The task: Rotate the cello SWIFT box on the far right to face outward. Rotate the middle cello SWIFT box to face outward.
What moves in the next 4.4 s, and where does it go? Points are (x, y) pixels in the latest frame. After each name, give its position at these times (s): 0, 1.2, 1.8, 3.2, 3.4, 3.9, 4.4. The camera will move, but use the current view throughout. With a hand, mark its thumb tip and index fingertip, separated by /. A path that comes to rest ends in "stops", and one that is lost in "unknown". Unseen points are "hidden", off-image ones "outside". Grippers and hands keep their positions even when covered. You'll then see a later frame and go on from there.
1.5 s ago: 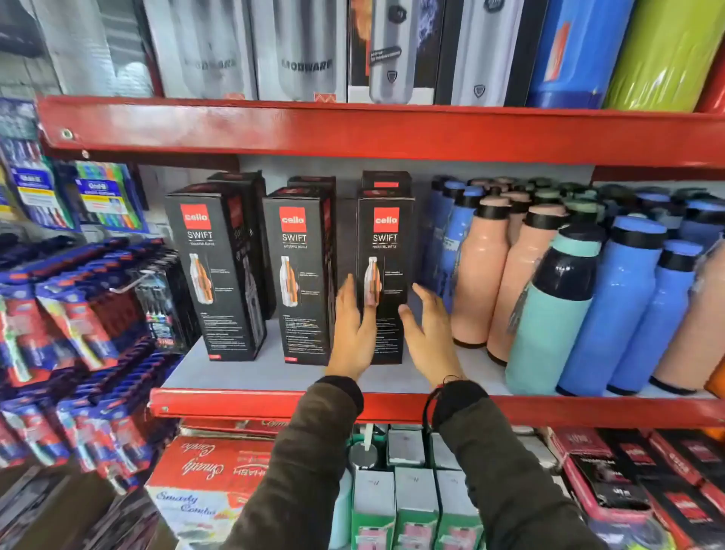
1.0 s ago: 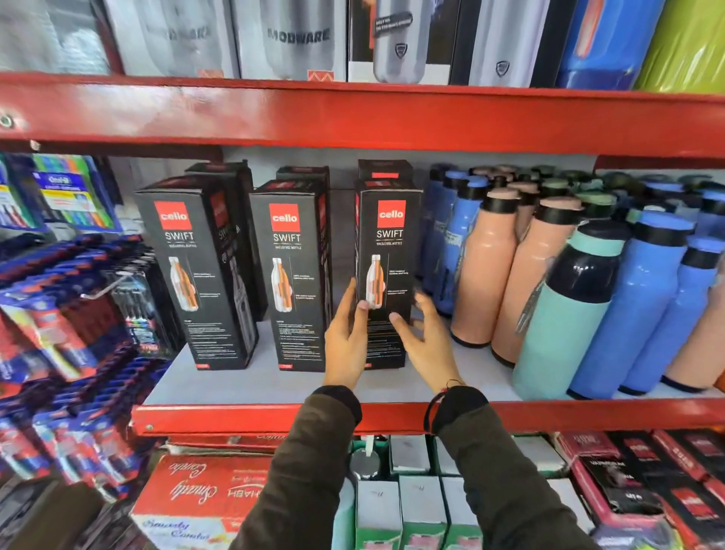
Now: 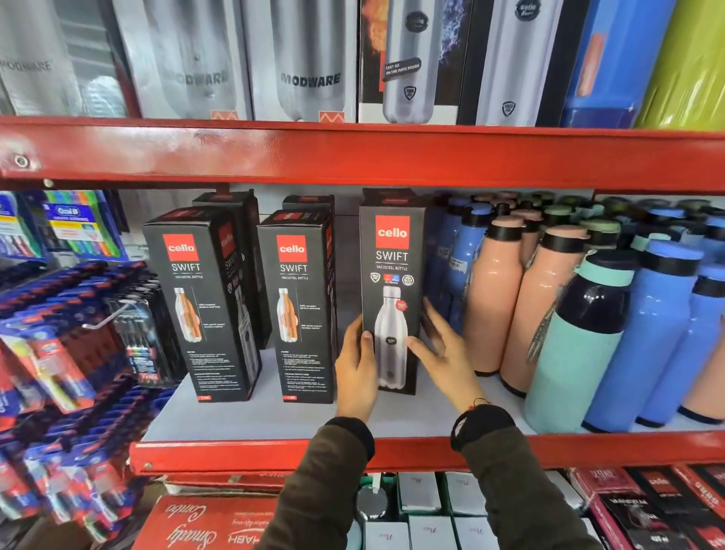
left hand: (366, 335)/(366, 315) (365, 346)/(360, 329) (278, 354)/(264, 328) (271, 342)/(271, 316) (276, 347)/(275, 321) (278, 347)/(272, 322) (201, 367)/(200, 345)
right hand: (407, 343)/(423, 302) (421, 347)/(423, 337) (337, 357)/(341, 334) (310, 349)/(323, 303) (317, 349)/(330, 308) (322, 352)/(331, 327) (260, 368)/(269, 343)

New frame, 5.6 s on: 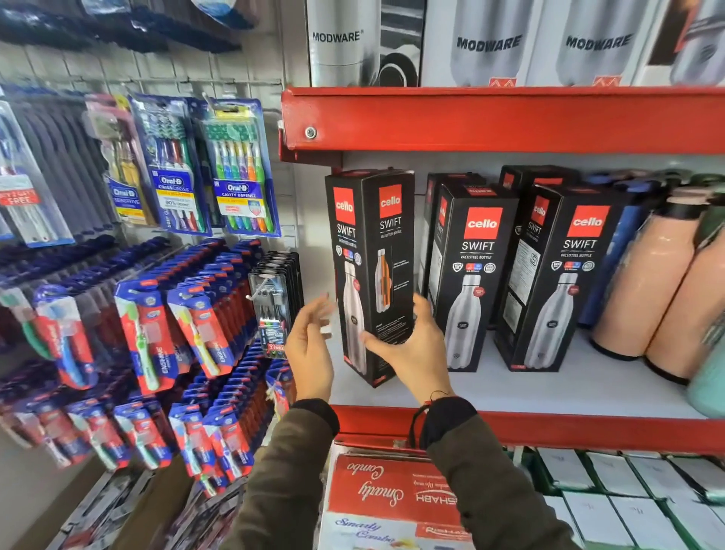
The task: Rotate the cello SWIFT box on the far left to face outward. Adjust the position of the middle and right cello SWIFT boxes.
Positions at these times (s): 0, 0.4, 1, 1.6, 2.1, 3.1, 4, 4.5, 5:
black cello SWIFT bottle box: (470, 278) (470, 278) (470, 278) (470, 278) (470, 278) (470, 278) (477, 299) (482, 304) (480, 307)
black cello SWIFT bottle box: (373, 276) (363, 272) (372, 278) (376, 290) (378, 296) (369, 303) stops
left hand: (315, 322)/(329, 299) (336, 311)/(338, 290) (349, 322)/(350, 299) (349, 338)/(348, 314) (353, 356)/(351, 332) (461, 335)/(433, 306) (447, 345)/(436, 328) (449, 354)/(438, 336) (505, 402)/(476, 374)
right hand: (361, 333)/(401, 291) (375, 331)/(402, 283) (390, 332)/(399, 291) (399, 335)/(401, 312) (408, 352)/(406, 326) (495, 328)/(502, 308) (501, 352)/(498, 337) (511, 363)/(502, 343) (562, 372)/(549, 355)

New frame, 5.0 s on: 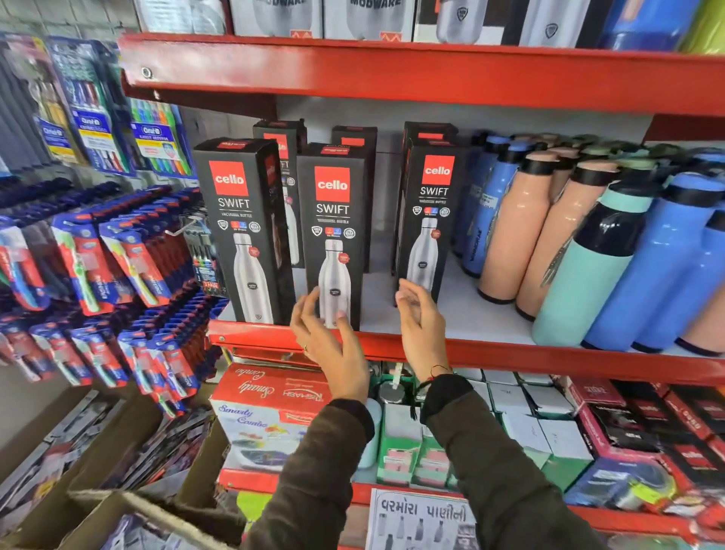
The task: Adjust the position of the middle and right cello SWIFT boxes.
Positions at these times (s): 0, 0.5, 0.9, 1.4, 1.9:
black cello SWIFT bottle box: (428, 221) (428, 221) (427, 227) (432, 244) (435, 248)
left hand: (338, 313)/(319, 291) (404, 262)/(388, 244) (402, 259)/(395, 248) (403, 282)/(397, 265) (402, 288)/(395, 269)
right hand: (399, 295)/(397, 284) (441, 259)/(452, 246) (440, 259)/(446, 248) (449, 283)/(452, 270) (452, 290)/(453, 274)

